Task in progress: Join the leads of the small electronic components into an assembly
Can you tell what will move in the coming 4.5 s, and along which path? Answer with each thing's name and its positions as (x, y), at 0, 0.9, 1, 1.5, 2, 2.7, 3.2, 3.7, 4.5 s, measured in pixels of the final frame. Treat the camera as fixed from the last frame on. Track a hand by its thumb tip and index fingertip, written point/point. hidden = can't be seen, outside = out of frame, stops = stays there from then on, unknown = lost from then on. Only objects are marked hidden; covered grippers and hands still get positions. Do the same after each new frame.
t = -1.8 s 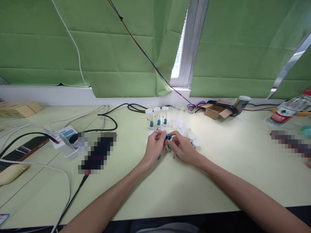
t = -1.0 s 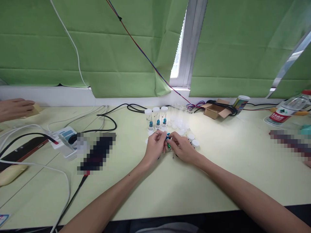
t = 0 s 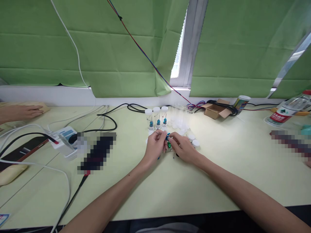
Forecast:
blue component with thin wire leads: (168, 137) (168, 137) (169, 137) (169, 137) (169, 136) (169, 137) (173, 145) (173, 146) (176, 142)
left hand: (168, 131)/(166, 139) (168, 131)/(167, 138) (169, 132)/(167, 138) (170, 133)/(167, 138) (170, 132)/(168, 138) (171, 132)/(170, 137) (176, 138)/(178, 143) (177, 140)/(179, 146) (175, 139)/(175, 147)
right hand: (170, 139)/(169, 142) (169, 141)/(168, 140) (169, 141)/(169, 140) (170, 140)/(170, 142) (170, 139)/(170, 144) (177, 129)/(174, 136) (179, 125)/(176, 129) (178, 128)/(174, 133) (182, 124)/(183, 133)

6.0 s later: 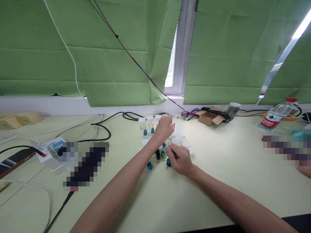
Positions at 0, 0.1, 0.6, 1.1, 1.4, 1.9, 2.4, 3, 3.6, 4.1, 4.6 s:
blue component with thin wire leads: (169, 162) (169, 162) (170, 160) (166, 160) (164, 162) (160, 163) (158, 165) (160, 164) (165, 153) (167, 146) (161, 151)
clear plastic vial: hidden (173, 121) (168, 122) (147, 147) (144, 144) (147, 146) (149, 148) (151, 149) (153, 149) (157, 153) (156, 153)
left hand: (173, 123)/(172, 126) (174, 123)/(172, 125) (172, 118)/(168, 124) (153, 143)/(151, 140) (149, 143)/(146, 136) (153, 146)/(150, 138) (155, 147)/(153, 139) (156, 148)/(156, 140) (158, 149)/(157, 140) (161, 156)/(164, 146) (161, 156)/(163, 145)
right hand: (168, 148)/(173, 159) (169, 148)/(173, 158) (171, 146)/(173, 155) (170, 146)/(169, 153) (166, 149)/(167, 158) (162, 151)/(159, 158) (160, 153)/(158, 158) (159, 158)/(163, 163) (171, 142)/(177, 154) (177, 135)/(181, 147) (171, 138)/(176, 151)

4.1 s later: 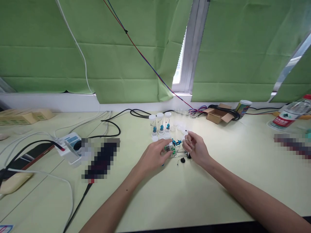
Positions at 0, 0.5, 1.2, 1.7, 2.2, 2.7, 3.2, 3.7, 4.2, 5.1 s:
blue component with thin wire leads: (178, 142) (172, 146) (168, 149) (167, 148) (168, 150) (168, 151) (168, 152) (167, 151) (166, 150) (172, 141)
right hand: (188, 132)/(192, 143) (182, 135)/(188, 147) (179, 137)/(182, 144) (180, 135)/(183, 144) (178, 139)/(184, 147) (176, 141)/(183, 148) (176, 142)/(182, 149) (175, 142)/(180, 149) (176, 139)/(179, 146) (186, 132)/(188, 136)

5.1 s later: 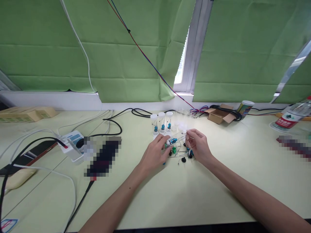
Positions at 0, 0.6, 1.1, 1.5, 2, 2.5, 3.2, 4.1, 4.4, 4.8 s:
blue component with thin wire leads: (173, 140) (173, 141) (171, 142) (170, 143) (168, 142) (166, 143) (166, 145) (165, 146) stops
right hand: (187, 131)/(190, 136) (186, 130)/(188, 135) (185, 132)/(187, 137) (183, 133)/(185, 137) (182, 134)/(184, 140) (184, 134)/(179, 137) (185, 137)/(177, 138) (182, 139)/(176, 140) stops

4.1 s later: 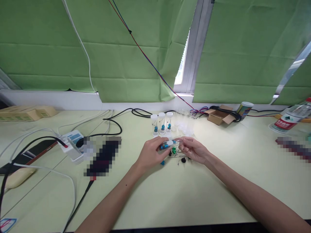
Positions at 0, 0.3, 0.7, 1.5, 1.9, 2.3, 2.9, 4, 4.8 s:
blue component with thin wire leads: (165, 146) (165, 147) (164, 147) (164, 147) (163, 148) (163, 148) (154, 137) hidden hidden
clear plastic vial: (166, 146) (166, 146) (166, 146) (165, 146) (165, 147) (165, 147) (154, 135) stops
left hand: (170, 148)/(169, 142) (170, 148)/(169, 142) (169, 149)/(169, 143) (169, 150)/(168, 144) (169, 150)/(169, 145) (169, 149)/(169, 144) (162, 136)/(159, 136) (162, 138)/(158, 140) (162, 139)/(159, 140)
right hand: (182, 139)/(176, 140) (182, 139)/(176, 141) (181, 140)/(176, 141) (179, 142)/(177, 144) (178, 143)/(179, 147) (178, 142)/(180, 146) (179, 139)/(179, 146) (173, 156)/(168, 156) (171, 156)/(165, 149)

